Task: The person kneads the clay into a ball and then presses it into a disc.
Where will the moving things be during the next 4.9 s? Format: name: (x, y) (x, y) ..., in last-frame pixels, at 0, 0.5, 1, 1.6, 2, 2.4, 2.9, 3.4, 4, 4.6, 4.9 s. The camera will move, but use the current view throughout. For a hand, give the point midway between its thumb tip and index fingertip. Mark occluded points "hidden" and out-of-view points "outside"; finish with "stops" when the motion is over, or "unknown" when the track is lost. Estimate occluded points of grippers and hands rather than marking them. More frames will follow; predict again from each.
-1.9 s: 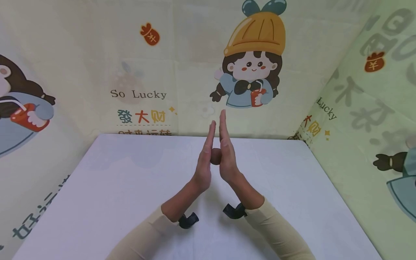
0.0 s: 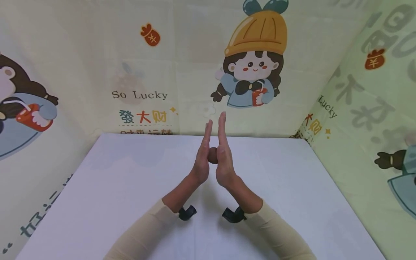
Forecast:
left hand: (208, 131) (215, 139) (214, 138) (202, 128) (195, 120) (196, 121) (207, 129) (215, 137) (215, 135) (202, 125) (197, 122)
right hand: (221, 131) (230, 124) (228, 127) (219, 137) (214, 142) (214, 142) (220, 136) (229, 127) (228, 129) (219, 138) (215, 142)

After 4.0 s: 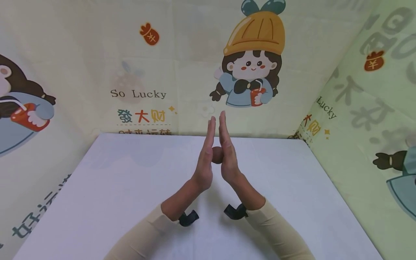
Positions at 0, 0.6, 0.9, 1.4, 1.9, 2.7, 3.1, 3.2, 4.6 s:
brown clay ball: (217, 155) (209, 154) (206, 154) (204, 154) (210, 155) (217, 156) (215, 156) (214, 156) (199, 154)
left hand: (211, 133) (199, 122) (194, 119) (195, 121) (205, 128) (213, 136) (210, 134) (208, 133) (184, 116)
right hand: (225, 127) (216, 136) (212, 139) (211, 139) (216, 135) (224, 127) (222, 130) (221, 131) (206, 144)

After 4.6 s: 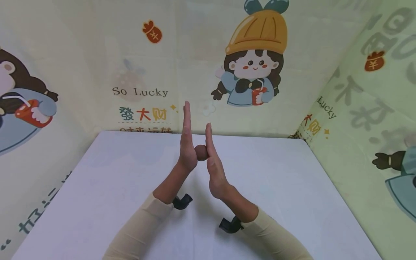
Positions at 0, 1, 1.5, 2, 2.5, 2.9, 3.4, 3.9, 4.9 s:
brown clay ball: (202, 152) (214, 154) (216, 154) (213, 152) (206, 153) (201, 152) (202, 151) (210, 151) (216, 149)
left hand: (187, 115) (209, 133) (210, 136) (206, 131) (195, 121) (188, 116) (193, 120) (203, 127) (209, 132)
right hand: (209, 143) (223, 128) (226, 125) (222, 127) (212, 135) (207, 140) (209, 137) (219, 129) (224, 119)

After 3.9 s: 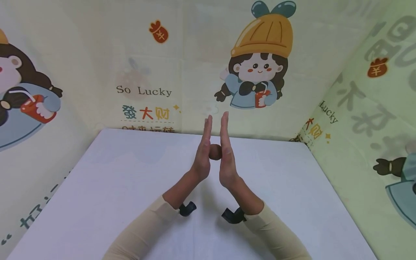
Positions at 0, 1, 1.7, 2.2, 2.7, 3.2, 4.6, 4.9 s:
brown clay ball: (215, 152) (221, 149) (212, 154) (206, 152) (211, 152) (221, 153) (217, 153) (212, 153)
left hand: (208, 128) (215, 133) (203, 123) (195, 117) (203, 122) (215, 132) (209, 127) (203, 121)
right hand: (225, 130) (231, 121) (219, 137) (215, 141) (217, 138) (231, 128) (225, 134) (220, 138)

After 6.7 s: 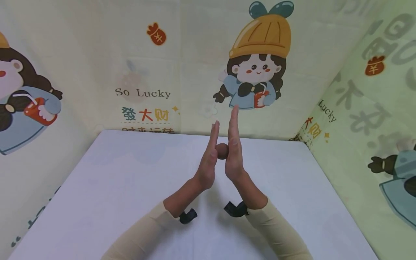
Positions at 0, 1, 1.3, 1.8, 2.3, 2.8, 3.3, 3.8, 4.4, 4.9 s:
brown clay ball: (222, 151) (213, 151) (208, 152) (206, 152) (208, 149) (215, 150) (223, 151) (224, 152) (216, 150) (210, 150)
left hand: (215, 136) (205, 126) (199, 120) (194, 115) (197, 118) (206, 125) (216, 135) (218, 136) (207, 123) (201, 116)
right hand: (235, 122) (221, 132) (215, 139) (215, 143) (216, 140) (224, 131) (234, 124) (234, 124) (223, 133) (217, 141)

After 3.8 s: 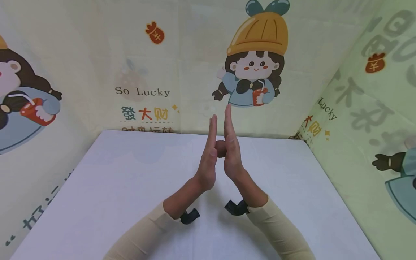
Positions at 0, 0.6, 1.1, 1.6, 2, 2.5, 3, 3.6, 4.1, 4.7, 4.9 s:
brown clay ball: (220, 149) (211, 147) (206, 148) (204, 147) (208, 148) (214, 149) (218, 150) (218, 148) (213, 146) (205, 145) (202, 145)
left hand: (213, 133) (203, 120) (197, 114) (195, 113) (199, 118) (206, 128) (213, 136) (211, 135) (206, 127) (194, 112) (191, 112)
right hand: (230, 121) (219, 130) (213, 138) (214, 140) (216, 137) (222, 132) (231, 123) (229, 119) (221, 124) (212, 134) (210, 137)

